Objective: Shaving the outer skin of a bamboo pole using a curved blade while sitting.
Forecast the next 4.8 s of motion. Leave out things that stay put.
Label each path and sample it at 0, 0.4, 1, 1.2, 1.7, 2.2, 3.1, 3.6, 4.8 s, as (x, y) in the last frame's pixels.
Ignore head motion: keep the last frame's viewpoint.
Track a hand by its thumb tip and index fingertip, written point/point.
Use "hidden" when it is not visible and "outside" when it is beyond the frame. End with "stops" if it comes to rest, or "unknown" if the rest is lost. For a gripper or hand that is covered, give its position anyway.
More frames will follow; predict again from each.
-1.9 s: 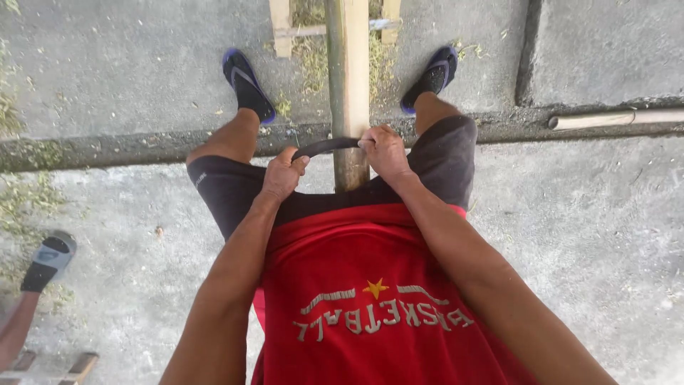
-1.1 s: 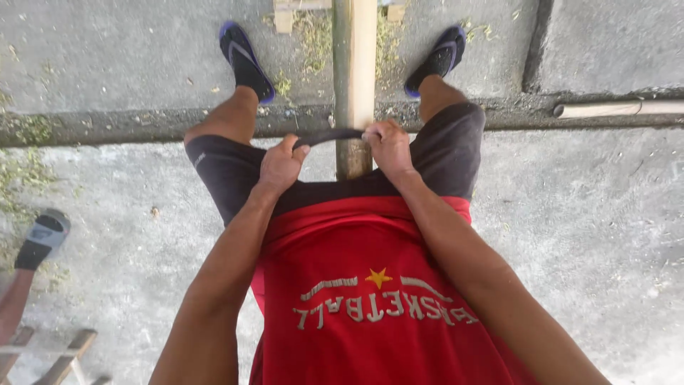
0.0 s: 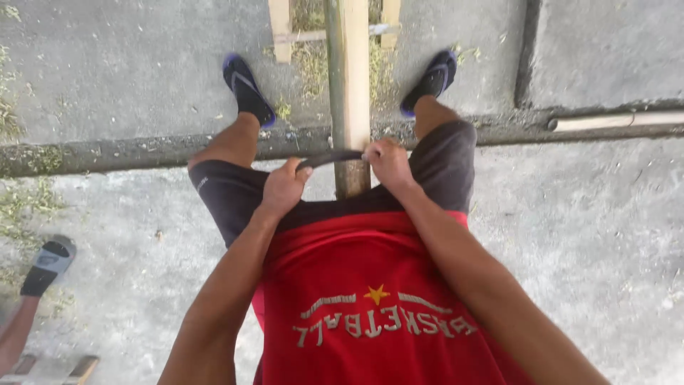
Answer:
curved metal blade: (329, 157) (331, 141) (339, 109) (341, 128) (340, 132) (335, 122) (328, 124) (321, 111) (317, 94)
left hand: (308, 163)/(302, 156) (313, 159)/(305, 157) (322, 133)/(312, 128) (323, 145)/(314, 144) (322, 146)/(314, 143) (316, 141)/(307, 137) (308, 147)/(301, 141) (303, 141)/(294, 133) (301, 120)/(296, 122)
right hand: (369, 144)/(370, 146) (368, 134)/(369, 136) (367, 105)/(369, 104) (371, 121)/(372, 120) (373, 120)/(373, 122) (368, 109)/(368, 112) (367, 118)/(367, 123) (365, 108)/(364, 114) (373, 103)/(374, 103)

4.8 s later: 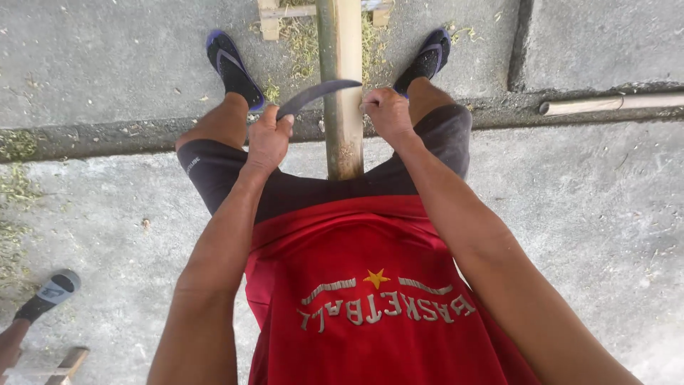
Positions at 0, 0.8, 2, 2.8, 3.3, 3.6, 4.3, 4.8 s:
curved metal blade: (311, 93) (315, 107) (222, 47) (167, 113) outside (350, 18) outside outside
left hand: (294, 121)/(289, 122) (295, 128)/(287, 128) (227, 91)/(233, 98) (188, 152)/(193, 156) (303, 16)/(302, 29) (315, 12)/(314, 18) outside/(313, 1) outside
right hand: (369, 102)/(369, 101) (360, 99)/(362, 102) (360, 137)/(377, 109) (355, 24)/(383, 16) (317, 120)/(375, 91) stops

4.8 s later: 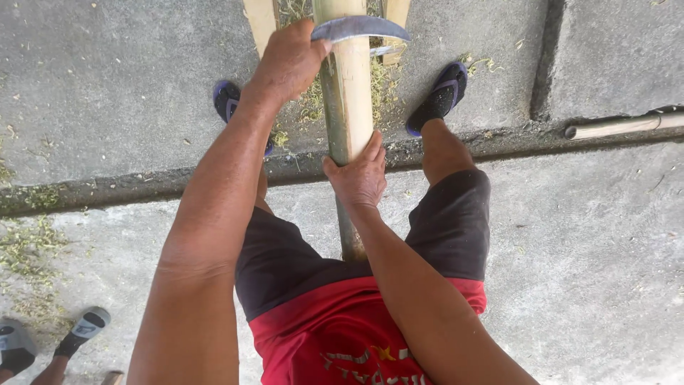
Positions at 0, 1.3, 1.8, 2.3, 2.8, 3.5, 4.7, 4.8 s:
curved metal blade: (354, 27) (361, 38) (355, 29) (342, 14) (359, 49) (365, 63) (329, 182) (332, 176)
thick partly shaved bamboo pole: (348, 118) (349, 118) (353, 116) (351, 116) (353, 118) (356, 114) (355, 113) (358, 106)
left hand: (321, 35)/(316, 37) (329, 35)/(326, 26) (321, 46)/(318, 57) (312, 38)/(312, 48) (323, 49)/(322, 59) (334, 67)/(326, 73) (336, 187)/(341, 182) (337, 184)/(343, 181)

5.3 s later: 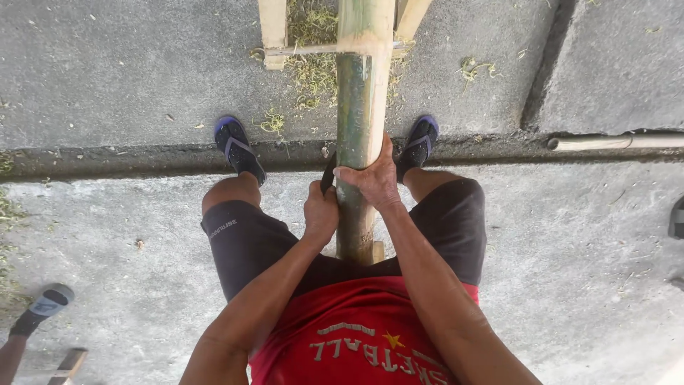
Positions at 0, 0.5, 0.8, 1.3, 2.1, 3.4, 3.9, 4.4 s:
curved metal blade: (328, 174) (330, 174) (325, 165) (298, 180) (301, 194) (346, 36) (350, 10) (350, 2)
thick partly shaved bamboo pole: (361, 120) (362, 122) (365, 117) (351, 98) stops
left hand: (331, 188)/(329, 186) (333, 186)/(328, 184) (325, 185)/(324, 184) (281, 215)/(281, 219) (283, 233)/(282, 233) (327, 45)/(316, 54) (335, 18)/(318, 30) (337, 11)/(318, 12)
right hand: (335, 172)/(374, 129) (343, 173)/(367, 132) (344, 173)/(364, 134) (420, 166)/(419, 169) (478, 219)/(498, 212) (372, 43)/(377, 33) (377, 12)/(384, 10) (380, 2)/outside

